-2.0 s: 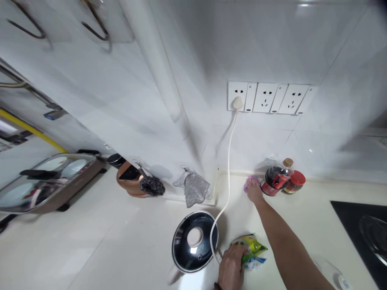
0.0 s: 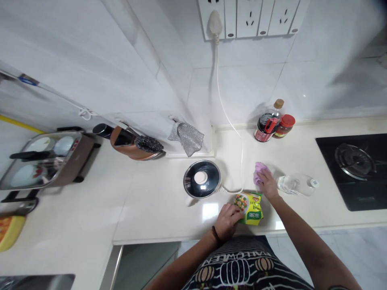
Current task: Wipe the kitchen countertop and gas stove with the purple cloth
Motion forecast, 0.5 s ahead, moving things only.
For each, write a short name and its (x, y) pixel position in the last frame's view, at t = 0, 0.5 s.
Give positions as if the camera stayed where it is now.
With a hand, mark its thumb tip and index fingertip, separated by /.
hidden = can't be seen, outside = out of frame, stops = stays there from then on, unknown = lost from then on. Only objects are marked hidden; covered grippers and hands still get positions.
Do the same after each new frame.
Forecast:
purple cloth: (260, 173) (239, 166)
right hand: (260, 179)/(257, 173) (241, 170)/(236, 163)

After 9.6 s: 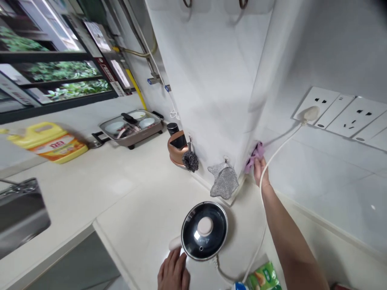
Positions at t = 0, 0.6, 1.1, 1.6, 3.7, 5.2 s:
purple cloth: (255, 156) (250, 190) (284, 208) hidden (274, 263) (274, 263)
green and blue-white seasoning packets: (259, 280) (259, 280) (259, 280) (259, 280) (259, 280) outside
small electric pot with glass lid: (204, 230) (204, 230) (204, 230) (204, 230) (257, 191) (258, 192)
left hand: (180, 270)/(186, 255) (180, 272)/(186, 256) (182, 269)/(188, 254) (184, 272)/(186, 250) (248, 214)/(243, 206) outside
right hand: (256, 160)/(253, 157) (241, 191)/(240, 185) (277, 212)/(273, 204) unknown

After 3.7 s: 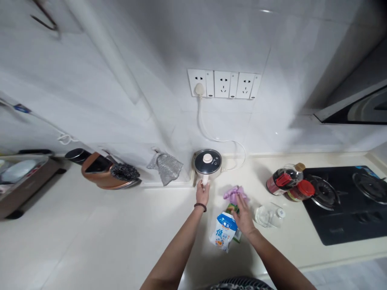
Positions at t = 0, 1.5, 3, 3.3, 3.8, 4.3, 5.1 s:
green and blue-white seasoning packets: (226, 229) (229, 228) (238, 159) (230, 159) stops
dark soy sauce bottle with red handle: (284, 179) (284, 179) (284, 179) (284, 179) (284, 179) (284, 179) (268, 167)
left hand: (209, 183)/(204, 181) (225, 220)/(222, 224) (198, 225)/(199, 219) (199, 226)/(199, 220) (199, 225)/(200, 219) (199, 221)/(199, 217) (200, 221)/(200, 216)
right hand: (234, 210)/(233, 197) (236, 227)/(233, 224) (241, 155)/(243, 157) (230, 157)/(232, 156) (235, 154)/(236, 155) unknown

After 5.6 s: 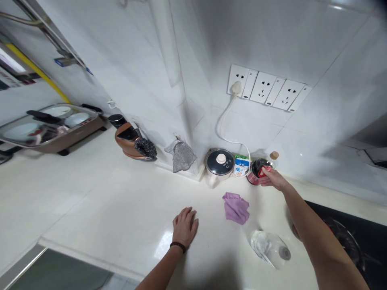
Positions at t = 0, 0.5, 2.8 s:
right hand: (259, 167)/(259, 174) (285, 230)/(288, 236) (255, 249)/(257, 246)

